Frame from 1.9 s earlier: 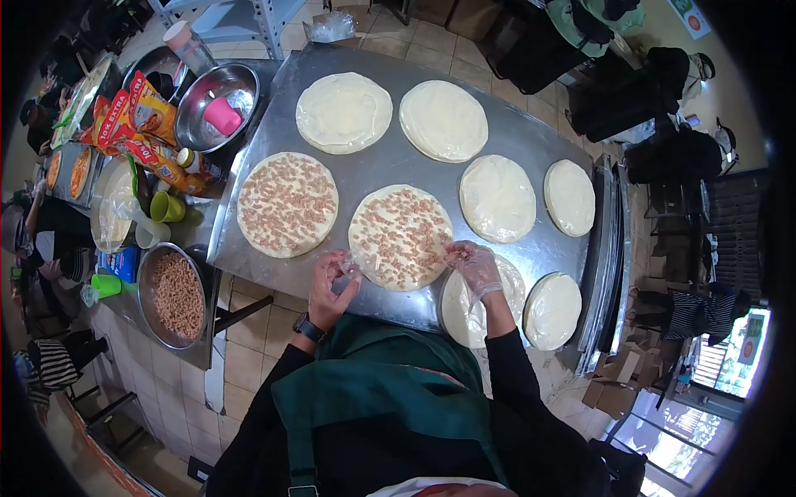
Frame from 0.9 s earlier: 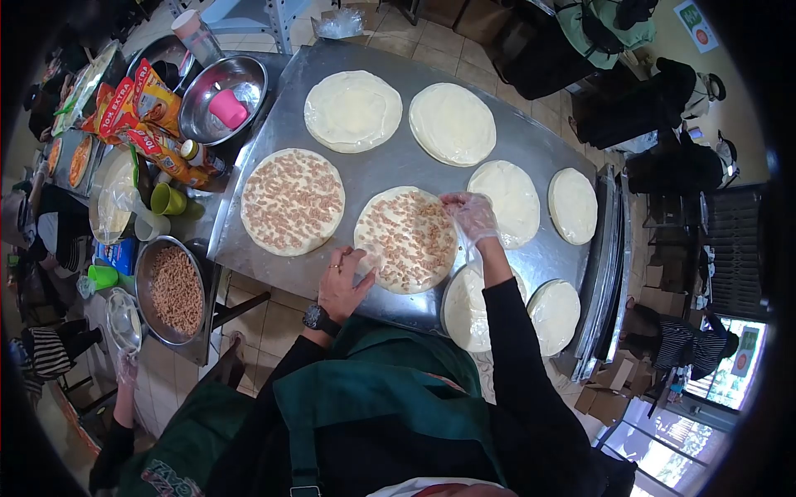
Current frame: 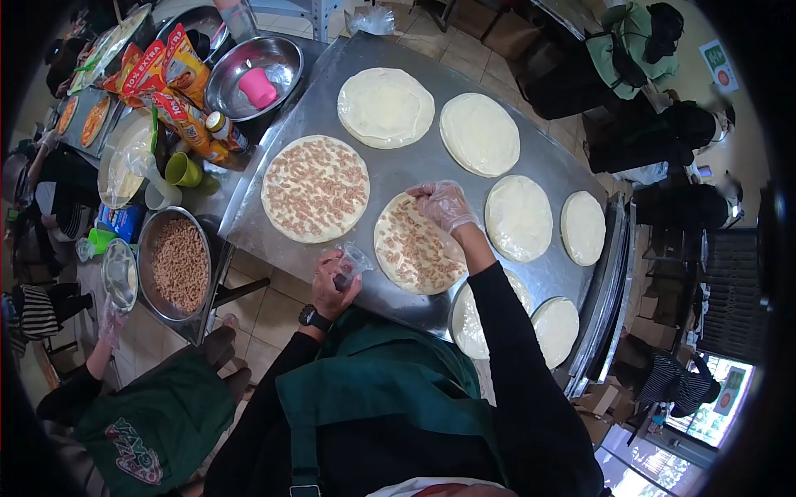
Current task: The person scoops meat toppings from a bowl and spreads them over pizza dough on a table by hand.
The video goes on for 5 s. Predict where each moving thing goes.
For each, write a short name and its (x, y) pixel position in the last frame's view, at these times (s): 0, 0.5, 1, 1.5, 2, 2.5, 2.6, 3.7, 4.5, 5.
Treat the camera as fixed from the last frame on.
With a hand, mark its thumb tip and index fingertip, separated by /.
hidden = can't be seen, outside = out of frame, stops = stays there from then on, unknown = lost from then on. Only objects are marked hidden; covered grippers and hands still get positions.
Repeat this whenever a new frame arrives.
small clear plastic cup: (351, 262) (350, 263) (351, 264) (352, 264) (351, 264) (351, 264) (351, 264) (351, 264) (349, 263) (323, 267)
left hand: (358, 275)/(340, 264) (357, 275)/(341, 266) (358, 274)/(345, 264) (357, 276)/(350, 264) (358, 275)/(347, 264) (357, 276)/(349, 262) (357, 276)/(349, 263) (359, 276)/(343, 262) (359, 275)/(344, 262) (329, 283)/(300, 276)
right hand: (420, 198)/(410, 194) (417, 249)/(408, 243) (440, 280)/(431, 271) (439, 240)/(436, 230) (448, 224)/(446, 215) (475, 260)/(469, 251) (476, 246)/(470, 238) (457, 216)/(456, 209) (423, 181)/(422, 179) (358, 239)/(360, 232)

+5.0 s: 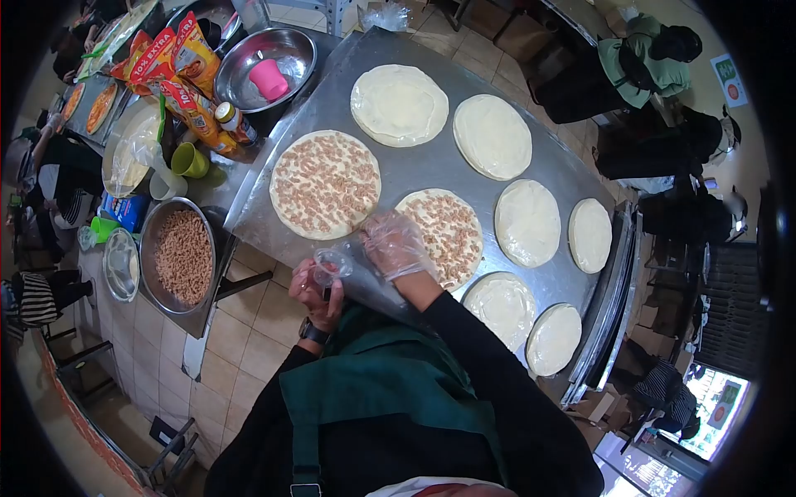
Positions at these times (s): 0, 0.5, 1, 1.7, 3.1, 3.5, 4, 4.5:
small clear plastic cup: (331, 265) (299, 259) (326, 255) stops
left hand: (336, 281)/(307, 273) (307, 273)/(276, 265) (333, 265)/(305, 255) stops
right hand: (368, 237)/(370, 231) (367, 249)/(365, 242) (385, 289)/(385, 277) (416, 253)/(419, 249) (431, 192)/(433, 190) (484, 224)/(487, 223) (481, 236)/(481, 235) (458, 203)/(459, 201)

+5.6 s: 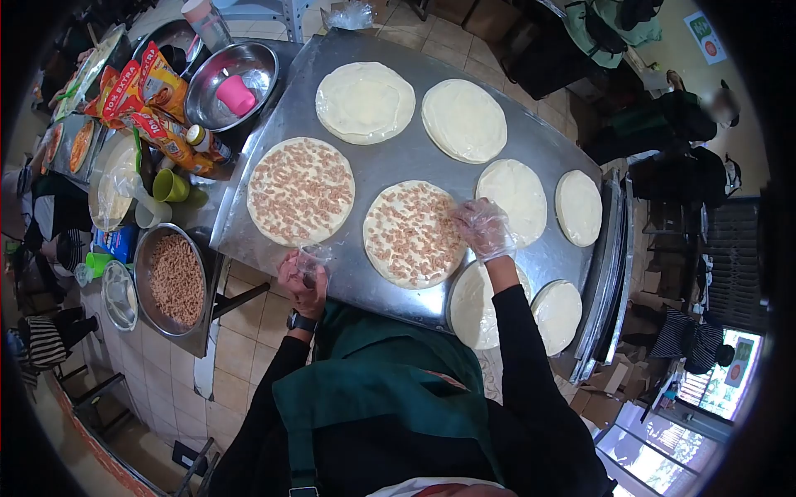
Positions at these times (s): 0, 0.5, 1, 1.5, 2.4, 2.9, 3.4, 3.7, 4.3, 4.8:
small clear plastic cup: (312, 260) (313, 261) (313, 259) (313, 260) (240, 302) (161, 325) (163, 313) (162, 300) (154, 311) (151, 301)
left hand: (319, 268)/(291, 260) (316, 267)/(293, 260) (317, 268)/(292, 259) (319, 268)/(293, 259) (254, 317)/(218, 294) (173, 330)/(150, 327) (174, 320)/(148, 307) (176, 308)/(145, 296) (165, 311)/(139, 301) (165, 310)/(136, 295)
right hand: (458, 220)/(455, 213) (453, 258)/(453, 256) (434, 285)/(432, 277) (413, 281)/(412, 274) (387, 212)/(382, 197) (180, 286)/(164, 258) (180, 285)/(180, 279) (156, 297)/(150, 287) (186, 298)/(187, 289) (140, 303)/(135, 294)

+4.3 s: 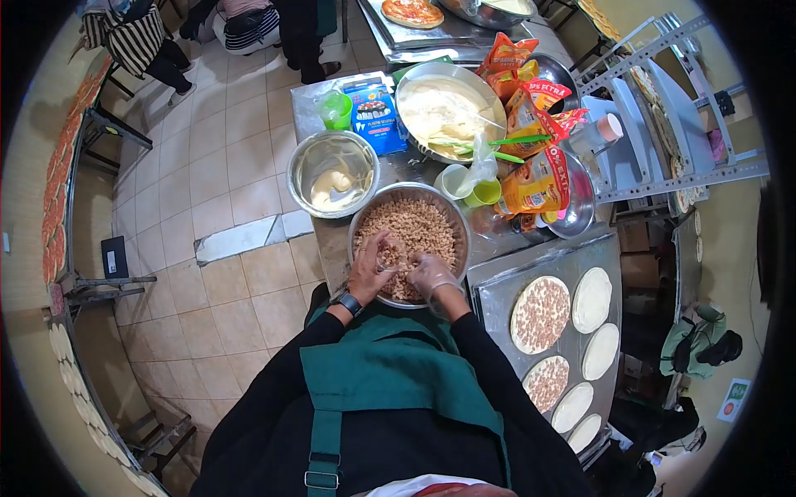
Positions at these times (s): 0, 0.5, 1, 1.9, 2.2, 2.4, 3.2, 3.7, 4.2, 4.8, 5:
small clear plastic cup: (388, 256) (400, 249) (398, 250) (406, 250) (404, 250) (401, 249) (404, 250) (398, 253) (404, 255) (389, 252) (398, 253)
left hand: (398, 269)/(386, 232) (399, 269)/(395, 227) (400, 266)/(396, 231) (404, 270)/(403, 220) (405, 270)/(400, 221) (405, 270)/(407, 234) (409, 271)/(400, 220) (403, 272)/(393, 219) (402, 269)/(396, 218) (398, 270)/(399, 234) (399, 269)/(400, 230)
right hand: (409, 273)/(411, 265) (413, 254)/(408, 234) (410, 278)/(419, 267) (405, 276)/(417, 236) (415, 269)/(424, 237) (412, 275)/(415, 264) (426, 256)/(427, 229) (396, 289)/(400, 249) (394, 285)/(394, 252) (395, 286)/(405, 249) (410, 283)/(419, 251)

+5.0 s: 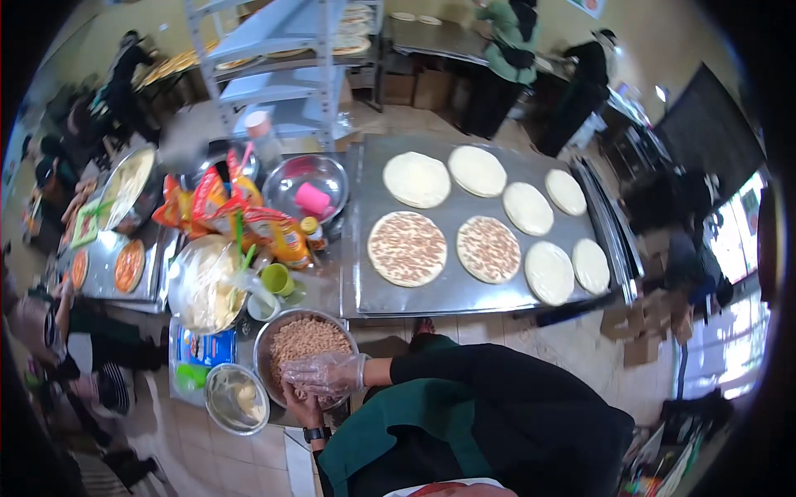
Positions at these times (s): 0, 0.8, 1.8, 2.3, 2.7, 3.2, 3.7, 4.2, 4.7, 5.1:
small clear plastic cup: (302, 379) (534, 283) (566, 258) (552, 268) (536, 276) (530, 277) (529, 281) (526, 288) stops
left hand: (314, 383)/(286, 371) (537, 295)/(533, 268) (565, 271)/(566, 247) (555, 279)/(549, 256) (542, 285)/(529, 264) (536, 285)/(523, 266) (534, 289)/(523, 270) (530, 296)/(521, 278) stops
right hand: (312, 393)/(289, 379) (555, 280)/(553, 266) (563, 260)/(556, 257) (555, 248)/(551, 244) (540, 270)/(533, 264) (552, 264)/(547, 261) (559, 267)/(553, 265) (541, 239)/(537, 238) (519, 244)/(517, 246) (521, 235)/(518, 236)

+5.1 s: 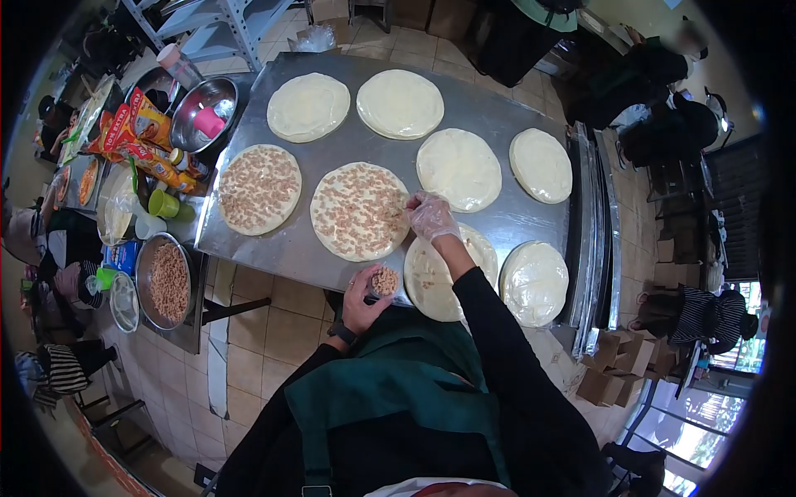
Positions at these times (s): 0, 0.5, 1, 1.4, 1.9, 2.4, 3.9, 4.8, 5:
small clear plastic cup: (383, 282) (411, 282) (431, 282) (422, 280) (406, 282) (417, 282) (438, 285) (429, 277) (423, 275)
left hand: (390, 297)/(378, 266) (412, 298)/(404, 262) (434, 297)/(436, 265) (423, 297)/(425, 264) (406, 300)/(405, 263) (416, 298)/(415, 262) (435, 298)/(444, 265) (429, 291)/(432, 255) (424, 290)/(425, 252)
right hand: (411, 205)/(410, 205) (433, 279)/(438, 267) (435, 288)/(440, 273) (453, 261)/(453, 257) (481, 259)/(480, 257) (496, 248)/(493, 244) (435, 286)/(437, 281) (496, 255)/(493, 252) (489, 241)/(487, 238)

